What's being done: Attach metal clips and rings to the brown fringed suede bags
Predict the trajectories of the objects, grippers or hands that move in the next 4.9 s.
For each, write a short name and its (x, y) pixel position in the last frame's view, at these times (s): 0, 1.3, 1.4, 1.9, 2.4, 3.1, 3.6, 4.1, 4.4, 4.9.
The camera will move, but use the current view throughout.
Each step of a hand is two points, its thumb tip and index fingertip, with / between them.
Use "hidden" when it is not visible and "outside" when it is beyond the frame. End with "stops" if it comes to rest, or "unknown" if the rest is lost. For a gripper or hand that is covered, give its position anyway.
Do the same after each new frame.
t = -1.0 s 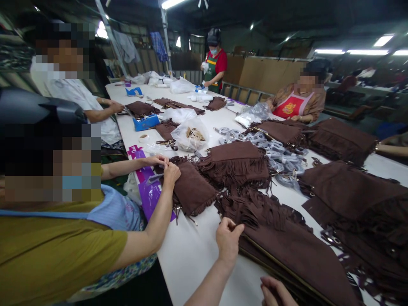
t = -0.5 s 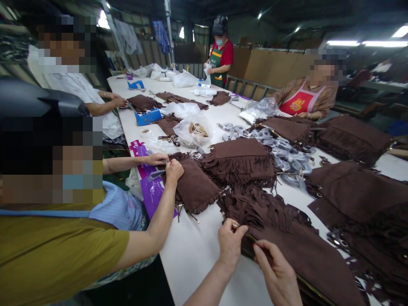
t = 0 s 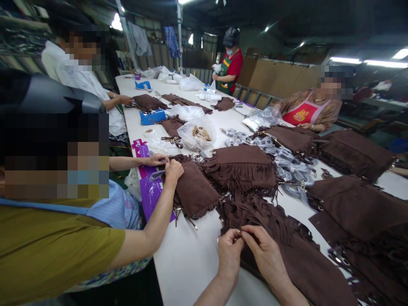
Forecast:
stack of brown fringed suede bags: (290, 259) (320, 256) (319, 259) (303, 256) (294, 247) (292, 245) (290, 246) (288, 250) (285, 249) (283, 247)
left hand: (244, 236)/(245, 238) (232, 170)/(229, 166) (209, 163)/(207, 161) (251, 230)/(254, 232) (252, 227)/(253, 224) (247, 233)/(249, 226) (248, 227)/(248, 234) (235, 215)/(234, 225) (224, 232)/(220, 242) (235, 238)/(236, 242)
right hand: (245, 232)/(242, 232) (274, 237)/(262, 238) (264, 239)/(253, 241) (259, 228)/(251, 231) (257, 227)/(251, 230) (251, 227)/(249, 235) (248, 240)/(244, 246) unknown

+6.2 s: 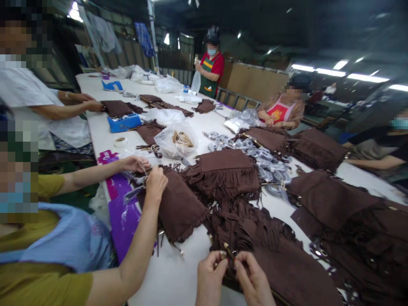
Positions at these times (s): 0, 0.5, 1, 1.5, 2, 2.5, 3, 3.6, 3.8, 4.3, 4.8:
stack of brown fringed suede bags: (274, 258) (279, 238) (273, 265) (273, 266) (269, 262) (270, 263) (263, 263) (266, 267) (267, 264) (259, 243) (265, 257)
left hand: (226, 263)/(228, 263) (254, 161)/(253, 156) (198, 226)/(201, 229) (220, 264)/(224, 266) (212, 269)/(211, 276) (220, 273)/(221, 273) (208, 247)/(210, 246) (193, 209)/(196, 210) (190, 206)/(195, 209) (192, 208)/(194, 202) (197, 219)/(198, 216)

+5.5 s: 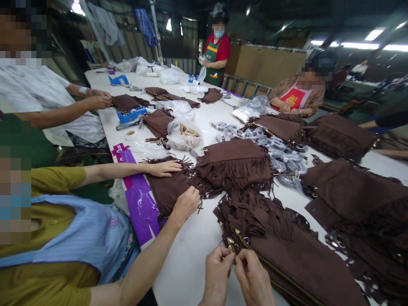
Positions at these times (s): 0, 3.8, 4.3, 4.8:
left hand: (235, 254)/(232, 260) outside outside outside
right hand: (239, 258)/(239, 266) outside unknown

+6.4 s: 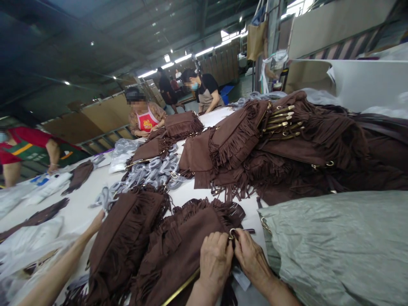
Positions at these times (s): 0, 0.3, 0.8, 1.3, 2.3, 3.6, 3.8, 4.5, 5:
stack of brown fringed suede bags: (182, 253) (182, 253) (180, 254) (179, 258) stops
brown strap with gold clip: (235, 235) (234, 235) (238, 244) (255, 253) hidden hidden hidden hidden hidden
brown strap with gold clip: hidden hidden (265, 225) (263, 231) (236, 258) (231, 242) (229, 240) (226, 249) hidden
left hand: (225, 241)/(229, 242) (224, 238)/(227, 242) (224, 232)/(226, 239) (217, 225)/(219, 223) (232, 244)/(232, 259) (224, 250)/(226, 250) (222, 247)/(224, 251) (218, 243)/(222, 244) (229, 254)/(228, 251)
right hand: (239, 240)/(233, 231) (237, 239)/(231, 230) (247, 245)/(240, 236) (270, 239)/(256, 233) (234, 260)/(230, 253) (235, 246)/(229, 239) (233, 243)/(226, 237) (228, 256)/(221, 249) (249, 248)/(242, 247)

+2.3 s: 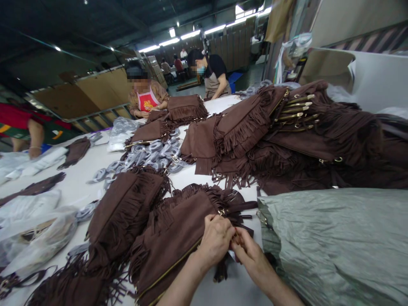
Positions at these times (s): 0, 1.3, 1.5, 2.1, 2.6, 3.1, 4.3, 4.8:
brown strap with gold clip: (236, 238) (230, 225) (229, 223) (226, 230) hidden hidden hidden hidden
brown strap with gold clip: hidden hidden hidden hidden (251, 222) hidden (244, 234) (238, 227)
left hand: (232, 225)/(231, 239) (224, 231)/(225, 231) (222, 228)/(223, 231) (218, 224)/(222, 225) (228, 234)/(226, 232) (231, 232)/(231, 236) (224, 235)/(227, 234) (229, 225)/(227, 227)
right hand: (233, 240)/(229, 234) (233, 228)/(228, 222) (231, 226)/(226, 219) (227, 237)/(220, 230) (247, 230)/(239, 230) unknown

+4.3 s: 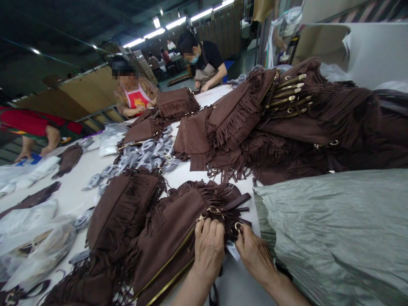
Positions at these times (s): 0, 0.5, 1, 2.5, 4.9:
stack of brown fringed suede bags: (175, 238) (176, 237) (174, 235) (175, 235) (165, 245)
brown strap with gold clip: (240, 229) (234, 221) (225, 215) (224, 222) hidden
left hand: (220, 231)/(223, 230) (225, 221)/(223, 223) (222, 221)/(221, 221) (208, 227)/(211, 220) (219, 232)/(213, 215)
right hand: (242, 233)/(237, 231) (236, 226)/(233, 224) (230, 219)/(225, 219) (228, 218)/(229, 221) (221, 187)/(213, 176)

